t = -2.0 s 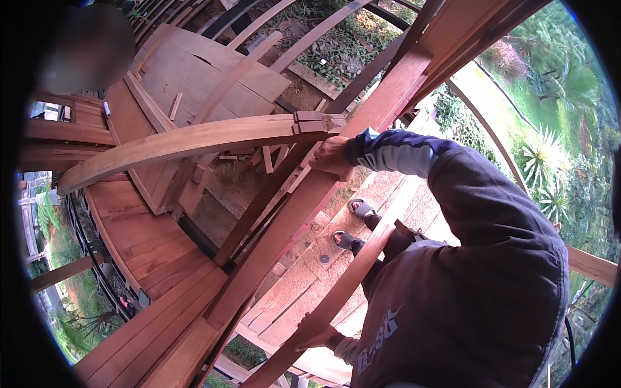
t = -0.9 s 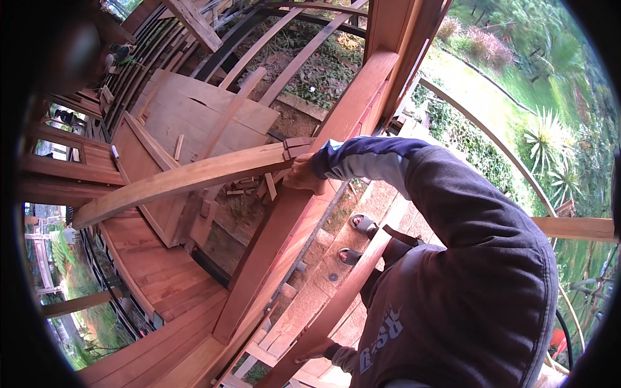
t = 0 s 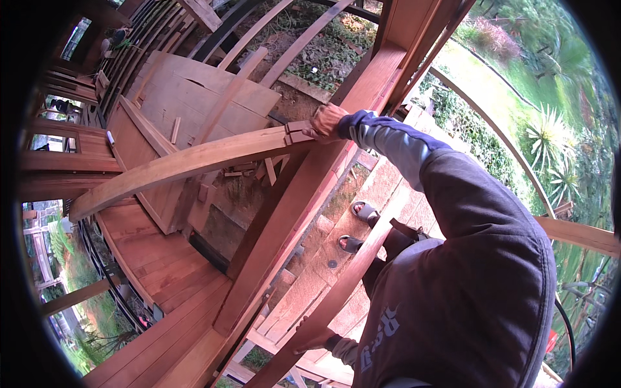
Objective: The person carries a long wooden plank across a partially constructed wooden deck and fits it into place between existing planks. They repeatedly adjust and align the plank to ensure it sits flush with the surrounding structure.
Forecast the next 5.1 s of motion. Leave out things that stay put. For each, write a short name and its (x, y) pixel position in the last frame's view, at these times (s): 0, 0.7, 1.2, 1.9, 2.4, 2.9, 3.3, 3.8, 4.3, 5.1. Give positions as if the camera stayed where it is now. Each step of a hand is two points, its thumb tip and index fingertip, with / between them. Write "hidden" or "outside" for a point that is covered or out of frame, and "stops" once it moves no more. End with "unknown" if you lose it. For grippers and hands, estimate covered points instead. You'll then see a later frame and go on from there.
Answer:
long reddish wooden plank: (305, 188) (305, 188) (315, 170) (307, 193) (294, 210) (297, 211) (309, 179) (309, 179) (306, 176) (308, 161)
long reddish wooden plank: (328, 308) (327, 306) (330, 301) (333, 303) (317, 331) (319, 332) (313, 292) (392, 269) (456, 191) (503, 175)
left hand: (293, 349)/(296, 325) (295, 353)/(299, 329) (293, 351)/(298, 327) (305, 343)/(307, 321) (317, 343)/(313, 321) (315, 341)/(313, 320) (283, 330)/(287, 298) (290, 267)/(310, 225) (305, 196)/(273, 182) (301, 195)/(285, 175)
right hand: (306, 134)/(324, 128) (312, 91)/(306, 81) (343, 60)/(339, 56) (359, 52)/(354, 45) (366, 45)/(357, 38) (350, 42)/(344, 27) (350, 187)/(331, 160) (358, 243)/(348, 216) (436, 221)/(453, 192) (471, 208)/(484, 193)

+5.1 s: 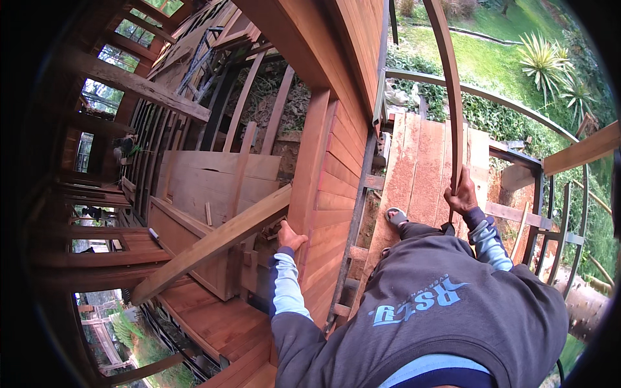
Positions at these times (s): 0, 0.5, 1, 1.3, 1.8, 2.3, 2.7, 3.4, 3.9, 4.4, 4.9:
long reddish wooden plank: (300, 209) (303, 206) (302, 208) (304, 203) (304, 201) (305, 204) (307, 207) (303, 203) (279, 194) (307, 209) (335, 228)
long reddish wooden plank: (457, 141) (464, 138) (435, 117) (404, 98) (377, 96) (381, 88) (366, 77) stops
left hand: (305, 236)/(288, 225) (307, 239)/(289, 227) (309, 237)/(289, 227) (309, 240)/(289, 231) (310, 243)/(290, 234) (311, 244)/(291, 234) (309, 241)/(292, 231) (307, 237)/(291, 229) (287, 244)/(267, 233) (312, 259)/(285, 246) (295, 335)/(291, 312)
right hand: (452, 187)/(458, 166) (461, 181)/(468, 159) (430, 159)/(442, 135) (407, 138)/(418, 117) (391, 131)/(397, 114) (390, 120)/(400, 108) (316, 140)/(315, 128) (306, 120)/(302, 123) (279, 104)/(274, 106) (329, 105)/(313, 105) (379, 111)/(356, 108)

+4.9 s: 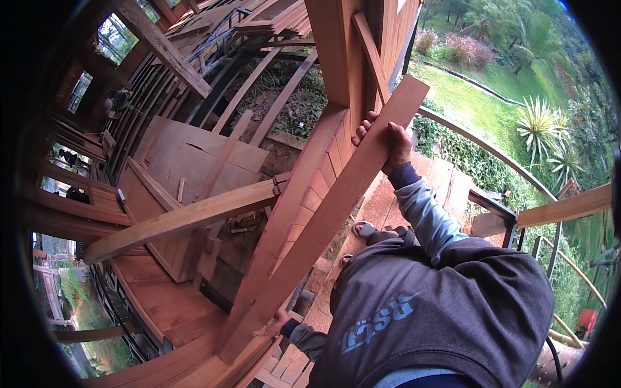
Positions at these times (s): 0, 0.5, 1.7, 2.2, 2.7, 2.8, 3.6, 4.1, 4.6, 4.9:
long reddish wooden plank: (323, 223) (339, 247) (314, 329) outside outside outside outside outside outside (321, 387)
long reddish wooden plank: (381, 87) (381, 87) (383, 110) (374, 138) (264, 197) (264, 210) (270, 258) (266, 266) (270, 255) (273, 246)
left hand: (252, 329)/(251, 305) (257, 330)/(255, 307) (290, 379)/(271, 358) (289, 377)/(274, 377) outside outside outside outside outside outside
right hand: (397, 123)/(374, 115) (430, 139)/(415, 133) (380, 131)/(387, 109) (383, 163)/(378, 143) (309, 211)/(283, 186) (299, 224)/(268, 202) (284, 266)/(254, 265) (274, 276)/(247, 279) stops

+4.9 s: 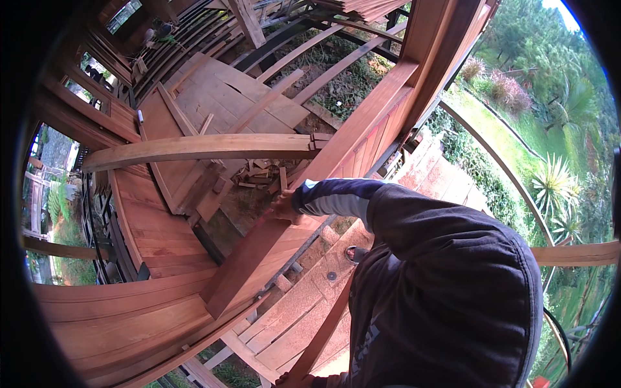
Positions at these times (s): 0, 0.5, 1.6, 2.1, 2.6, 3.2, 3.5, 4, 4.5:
long reddish wooden plank: (309, 359) (299, 371) (297, 368) (297, 371) (311, 354) (313, 358) (303, 355) (301, 357) (290, 356)
long reddish wooden plank: (303, 189) (300, 194) (306, 186) (313, 176) (321, 170) (348, 179) (337, 179) (334, 176) (329, 177)
left hand: (274, 375)/(268, 373) (269, 377)/(263, 375) (290, 370)/(290, 372) (309, 379)/(305, 381) (327, 363)/(311, 362) (293, 339)/(288, 342) (282, 347)/(279, 348) (282, 354)/(276, 355) (295, 342)/(288, 343)
right hand: (298, 221)/(265, 218) (295, 225)/(265, 220) (325, 186)/(297, 174) (323, 188)/(307, 176) (331, 175)/(314, 165) (354, 190)/(344, 182) (345, 184)/(333, 175) (339, 183)/(326, 176) (336, 186)/(324, 179)

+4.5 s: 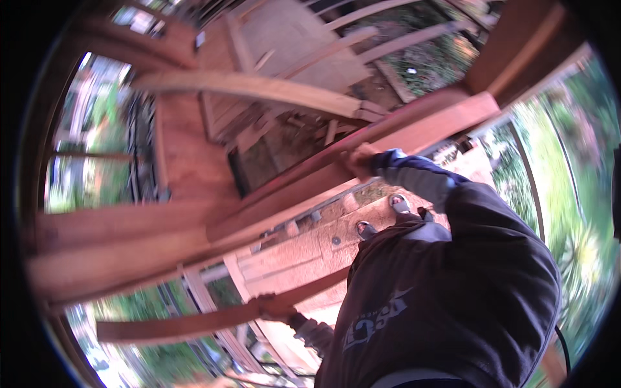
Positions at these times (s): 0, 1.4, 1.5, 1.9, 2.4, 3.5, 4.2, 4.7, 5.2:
long reddish wooden plank: (250, 311) (274, 313) (268, 306) (260, 297) (259, 296) (256, 293) (259, 295) (264, 307) (258, 311)
long reddish wooden plank: (354, 163) (354, 170) (352, 168) (347, 166) (346, 165) (345, 153) (342, 157) (348, 158) (358, 159)
left hand: (258, 303)/(254, 299) (262, 312)/(259, 307) (255, 304)/(251, 296) (257, 297)/(245, 289) (253, 294)/(247, 284) (249, 289)/(247, 278) (252, 295)/(251, 283) (258, 305)/(258, 293) (262, 304)/(254, 298)
right hand: (358, 174)/(349, 163) (360, 178)/(349, 165) (362, 179)/(352, 166) (355, 179)/(348, 168) (355, 182)/(349, 170) (353, 169)/(342, 158) (351, 169)/(342, 157) (351, 164)/(343, 143) (423, 76)/(427, 70)

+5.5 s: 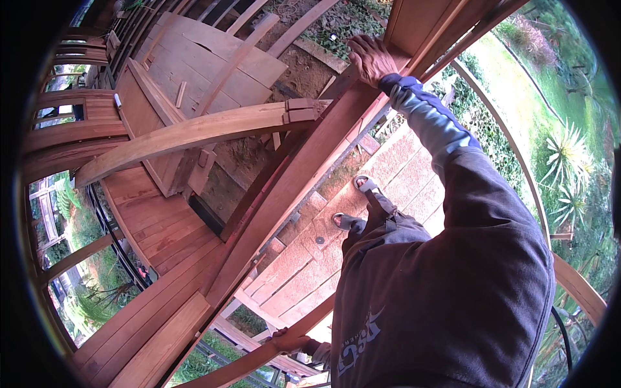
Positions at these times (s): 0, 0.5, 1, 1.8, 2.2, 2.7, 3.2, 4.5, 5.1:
long reddish wooden plank: (277, 345) (269, 333) (274, 338) (296, 367) (300, 361) (313, 345) (340, 350) (338, 337) (321, 343)
long reddish wooden plank: (307, 167) (303, 163) (300, 166) (285, 175) (275, 180) (262, 180) (262, 180) (260, 164) (270, 168)
left hand: (276, 335)/(265, 333) (264, 335)/(261, 329) (268, 331)/(262, 328) (305, 346)/(299, 347) (307, 342)/(304, 343) (319, 333)/(318, 331) (340, 335)/(341, 335) (338, 323)/(341, 323) (325, 329)/(327, 329)
right hand: (349, 59)/(352, 52) (362, 55)/(360, 48) (356, 65)/(356, 62) (327, 108)/(316, 96) (285, 209)/(258, 200) (270, 285)/(267, 280) (258, 296)/(255, 291) (227, 276)/(208, 276) (231, 277)/(213, 273)

